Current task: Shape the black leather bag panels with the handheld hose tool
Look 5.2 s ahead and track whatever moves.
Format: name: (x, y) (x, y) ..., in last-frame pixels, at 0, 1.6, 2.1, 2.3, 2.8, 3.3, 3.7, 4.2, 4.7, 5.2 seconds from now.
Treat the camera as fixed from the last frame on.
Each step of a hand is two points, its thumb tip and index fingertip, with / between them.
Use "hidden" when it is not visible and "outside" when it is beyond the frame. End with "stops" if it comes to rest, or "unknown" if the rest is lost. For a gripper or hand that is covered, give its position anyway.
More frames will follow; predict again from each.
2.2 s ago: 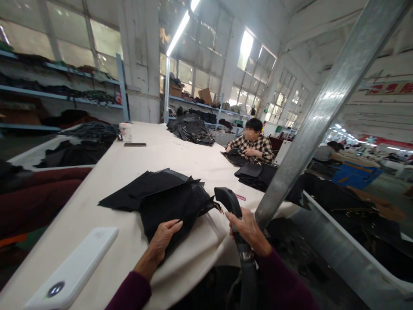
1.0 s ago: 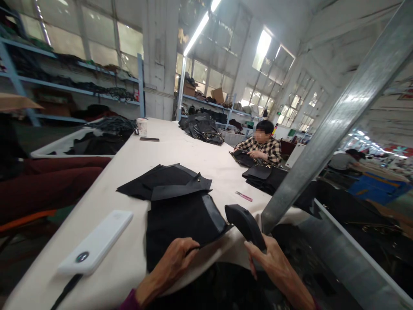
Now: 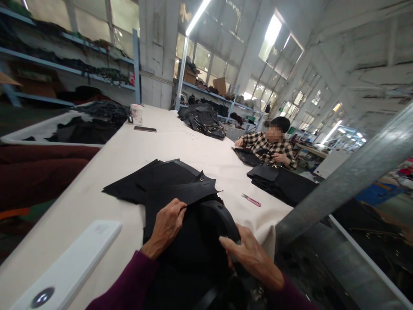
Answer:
black hose nozzle tool: (223, 226) (218, 215) (251, 228) (268, 234) (250, 206) (242, 200) (225, 200) (265, 240) (272, 263) (290, 299)
black leather bag panel: (184, 237) (182, 242) (188, 253) (196, 259) (196, 243) (196, 248) (193, 253) (189, 252) (188, 254) (171, 191)
left hand: (185, 208)/(187, 208) (182, 208)/(184, 213) (187, 222)/(198, 216) (190, 228)/(203, 219) (186, 227)/(201, 218) (188, 226)/(201, 219) (187, 226)/(199, 218) (189, 207)/(185, 190) (187, 200)/(187, 196) (195, 207)/(203, 196)
right hand: (222, 237)/(227, 247) (214, 223)/(220, 232) unknown

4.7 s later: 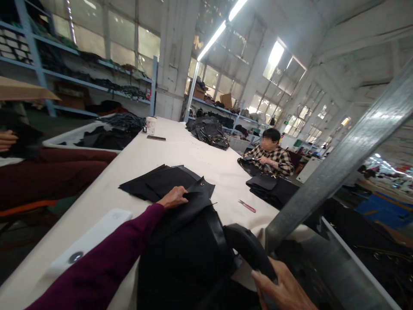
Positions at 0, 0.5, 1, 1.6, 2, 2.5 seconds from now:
black hose nozzle tool: (250, 248) (260, 273) (246, 285) (249, 254) (221, 260) (257, 268)
black leather bag panel: (184, 245) (173, 188) (164, 234) (164, 232) (160, 234) (165, 243)
left hand: (187, 199)/(187, 196) (191, 197)/(198, 191) (175, 274)/(186, 259) (175, 272)/(187, 257) (175, 271)/(187, 257) (172, 292)/(186, 272)
right hand: (252, 272)/(254, 282) outside outside (246, 275)/(255, 294) (223, 283)/(229, 292) (259, 290)/outside

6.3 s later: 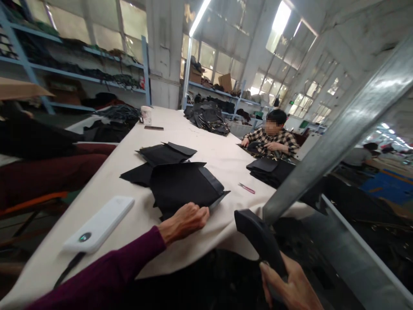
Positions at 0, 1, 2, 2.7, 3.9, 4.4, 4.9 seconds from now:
black hose nozzle tool: (260, 239) (243, 218) (233, 218) hidden outside (246, 295) (261, 274)
black leather bag panel: (186, 189) (186, 204) (183, 220) (176, 246) outside (129, 224) (152, 221)
left hand: (198, 214)/(203, 215) (195, 235)/(208, 228) (199, 189)/(198, 185) (179, 204)/(189, 195) outside/(117, 267) (179, 206)/(199, 188) (179, 219)/(181, 212)
right hand: (261, 261)/(264, 275) (238, 229)/(242, 237) (230, 230)/(232, 237) unknown

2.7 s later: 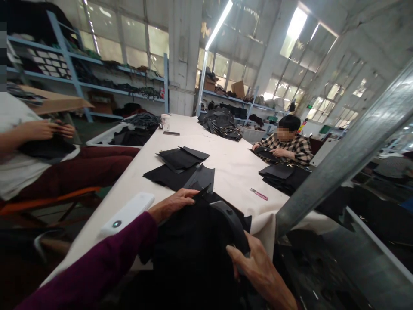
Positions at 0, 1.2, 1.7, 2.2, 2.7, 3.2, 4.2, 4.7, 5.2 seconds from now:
black hose nozzle tool: hidden outside (257, 292) (273, 278) (221, 223) (226, 202) (228, 220) (230, 231) (220, 235)
black leather bag panel: (190, 241) outside (156, 213) (170, 217) (171, 216) (170, 218) (173, 210) stops
left hand: (194, 203)/(203, 195) (113, 301)/(146, 248) (197, 201)/(215, 187) (193, 217)/(195, 211) (179, 211)/(183, 210) (186, 216)/(184, 209) (194, 241)/(196, 243) stops

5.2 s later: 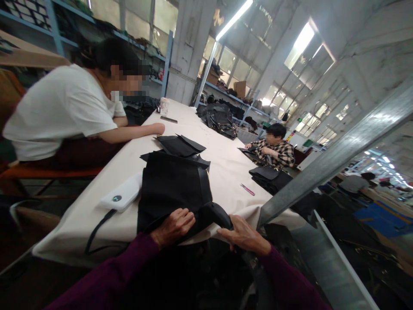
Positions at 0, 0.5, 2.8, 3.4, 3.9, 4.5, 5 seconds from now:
black hose nozzle tool: (218, 216) (230, 226) (224, 205) (216, 223) (232, 228) (248, 233) (222, 217)
black leather bag panel: (174, 194) (176, 193) (177, 243) (171, 253) (192, 177) (176, 200) (175, 197)
left hand: (191, 219)/(193, 222) (190, 219)/(193, 222) (178, 213)/(182, 208) (180, 217)/(183, 213) (194, 123)/(197, 121) (197, 230)/(195, 226) (183, 200)/(186, 194)
right hand: (221, 231)/(226, 231) (233, 241)/(236, 244) (219, 223)/(218, 228) (214, 237)/(215, 244) unknown

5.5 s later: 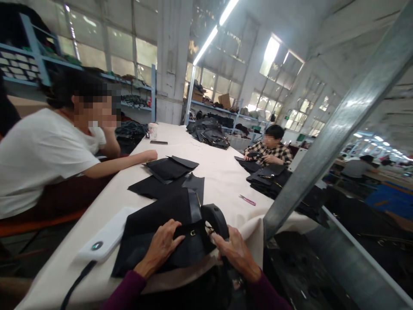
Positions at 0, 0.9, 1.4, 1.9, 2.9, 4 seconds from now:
black hose nozzle tool: (217, 222) (241, 246) (238, 234) (233, 233) (226, 236) (224, 273)
black leather bag panel: (165, 232) (166, 216) (166, 222) (166, 230) (160, 240) (163, 234)
left hand: (179, 234)/(181, 224) (190, 237)/(197, 234) unknown
right hand: (214, 232)/(215, 237) (242, 264)/(247, 279) (235, 256)/(239, 265) (230, 257)/(232, 261) (226, 258)/(230, 269) outside/(230, 306)

